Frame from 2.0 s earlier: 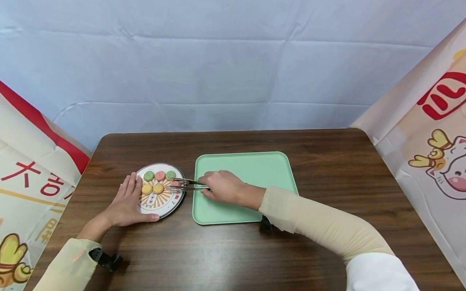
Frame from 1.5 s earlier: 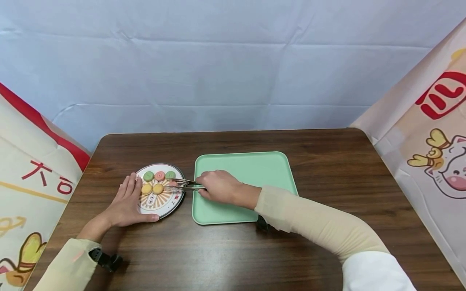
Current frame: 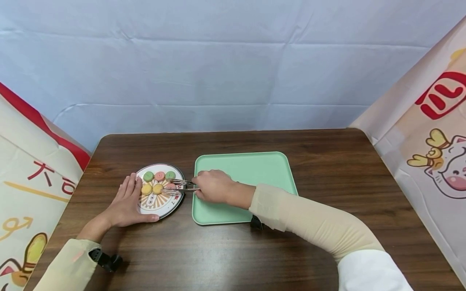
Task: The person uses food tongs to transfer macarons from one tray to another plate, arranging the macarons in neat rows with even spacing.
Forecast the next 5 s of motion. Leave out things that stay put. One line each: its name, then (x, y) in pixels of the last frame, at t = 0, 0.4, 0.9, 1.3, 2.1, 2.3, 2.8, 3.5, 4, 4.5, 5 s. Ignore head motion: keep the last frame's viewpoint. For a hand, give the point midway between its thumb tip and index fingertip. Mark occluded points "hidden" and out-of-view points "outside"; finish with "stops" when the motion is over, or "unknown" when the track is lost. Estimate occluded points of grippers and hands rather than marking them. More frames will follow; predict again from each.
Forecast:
metal food tongs: (186, 186) (186, 186) (187, 186) (186, 186) (188, 186) (187, 186) (184, 185) (190, 183) (198, 182) (210, 180) (221, 178)
right hand: (203, 189) (203, 189) (205, 190) (205, 189) (206, 191) (204, 189) (201, 187) (207, 187) (214, 184) (225, 183) (236, 181)

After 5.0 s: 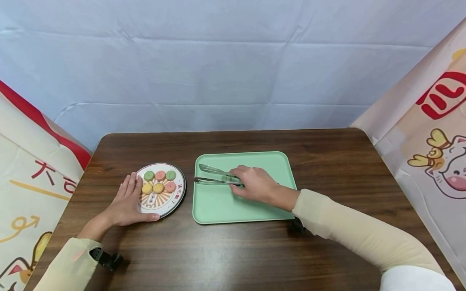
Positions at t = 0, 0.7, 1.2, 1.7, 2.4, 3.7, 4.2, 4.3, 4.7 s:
metal food tongs: (221, 177) (235, 177) (244, 178) (247, 180) (245, 180) (242, 180) stops
right hand: (236, 180) (248, 179) (256, 181) (260, 182) (257, 183) (254, 183) stops

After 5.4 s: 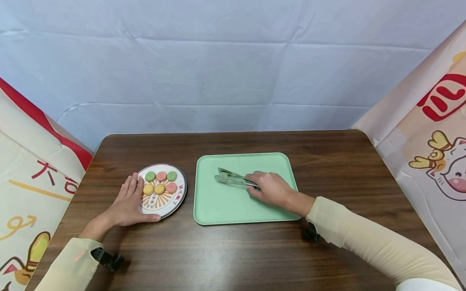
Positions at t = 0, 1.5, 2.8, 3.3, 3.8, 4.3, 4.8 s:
metal food tongs: (240, 179) (229, 178) (212, 184) (203, 190) (196, 194) (191, 197) (188, 198)
green macaron: (223, 176) (213, 174) (194, 182) (186, 187) (179, 192) (174, 195) (172, 198)
right hand: (252, 182) (242, 182) (226, 189) (219, 192) (213, 197) (207, 200) (205, 201)

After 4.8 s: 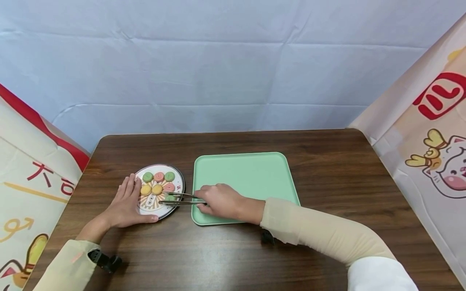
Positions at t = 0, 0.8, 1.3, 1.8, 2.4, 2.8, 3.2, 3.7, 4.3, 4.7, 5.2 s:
metal food tongs: (186, 199) (183, 199) (182, 199) (182, 198) (183, 199) (185, 197) (188, 193) (195, 189) (211, 186) (222, 183) (236, 182)
right hand: (203, 202) (200, 202) (198, 201) (198, 199) (201, 201) (203, 198) (205, 195) (213, 192) (226, 189) (236, 187) (250, 186)

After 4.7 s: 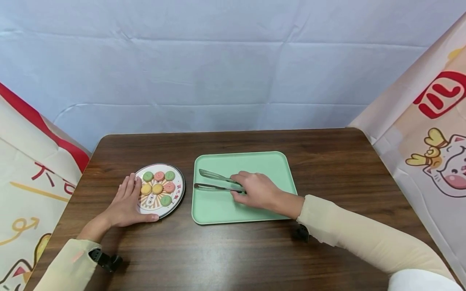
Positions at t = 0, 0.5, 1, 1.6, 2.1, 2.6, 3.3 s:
metal food tongs: (222, 183) (237, 181) (253, 180) (273, 178) (285, 178) (302, 177) (325, 176)
right hand: (237, 186) (251, 185) (266, 185) (286, 182) (298, 182) (315, 182) (338, 180)

